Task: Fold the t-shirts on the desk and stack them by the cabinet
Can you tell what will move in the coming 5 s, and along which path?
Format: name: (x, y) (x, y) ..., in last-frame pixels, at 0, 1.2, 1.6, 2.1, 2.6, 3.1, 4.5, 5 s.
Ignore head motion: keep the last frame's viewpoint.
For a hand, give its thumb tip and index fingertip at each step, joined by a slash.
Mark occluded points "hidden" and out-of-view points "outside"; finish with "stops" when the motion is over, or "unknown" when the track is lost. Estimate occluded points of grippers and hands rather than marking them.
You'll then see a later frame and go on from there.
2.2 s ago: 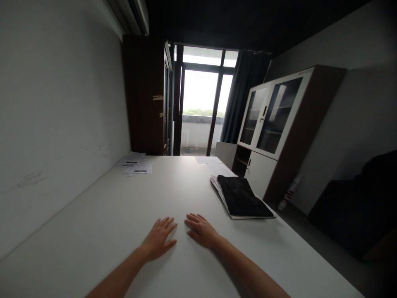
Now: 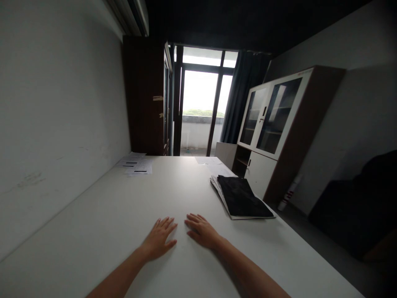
plain black t-shirt: (243, 197) (243, 197) (243, 197) (243, 197) (242, 194) (244, 194) (177, 253) (74, 227)
right hand: (189, 235)/(184, 221) (193, 239)/(188, 226) (194, 239)/(188, 225) (202, 215)/(198, 214) (225, 193)/(227, 189) (226, 180)/(226, 180) (209, 208)/(205, 204) (221, 197)/(218, 196)

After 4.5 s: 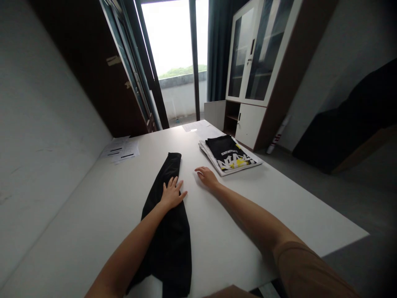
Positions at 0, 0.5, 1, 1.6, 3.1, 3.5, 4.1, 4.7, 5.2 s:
plain black t-shirt: (167, 223) (64, 230) (49, 237) (53, 239) hidden hidden hidden hidden hidden
black t-shirt with yellow and white print: (230, 154) (230, 154) (229, 153) (167, 172) (73, 219) (72, 221) (71, 215) stops
white t-shirt: hidden hidden hidden (226, 154) (228, 154) (226, 153) (140, 212) (112, 221) (99, 220)
left hand: (186, 193)/(183, 182) (106, 207)/(106, 200) (76, 232)/(72, 222) (118, 199)/(118, 189) (108, 225)/(106, 233) (96, 227)/(97, 231) (159, 192)/(158, 185) (120, 190)/(117, 189) (113, 230)/(102, 244)
right hand: (199, 173)/(194, 171) (209, 160)/(206, 160) (215, 149)/(216, 149) (175, 194)/(173, 195) (217, 153)/(218, 152) (213, 141)/(212, 141) (172, 197)/(170, 199) (207, 158)/(205, 158) (209, 152)/(211, 152)

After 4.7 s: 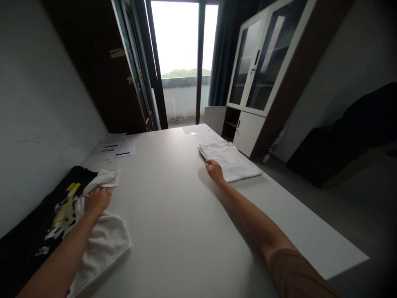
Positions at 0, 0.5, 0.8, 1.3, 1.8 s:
white t-shirt: (99, 228) (85, 229) stops
white t-shirt: (230, 161) (230, 161) (229, 161) (162, 205) (147, 211)
left hand: (112, 191)/(109, 190) (99, 238)/(86, 253) (101, 259)/(86, 277) (124, 189)/(122, 196) (180, 186)/(176, 179)
right hand: (207, 164)/(205, 164) (209, 158)/(211, 157) (212, 150)/(210, 150) (172, 217)/(169, 218) (175, 214)/(173, 217)

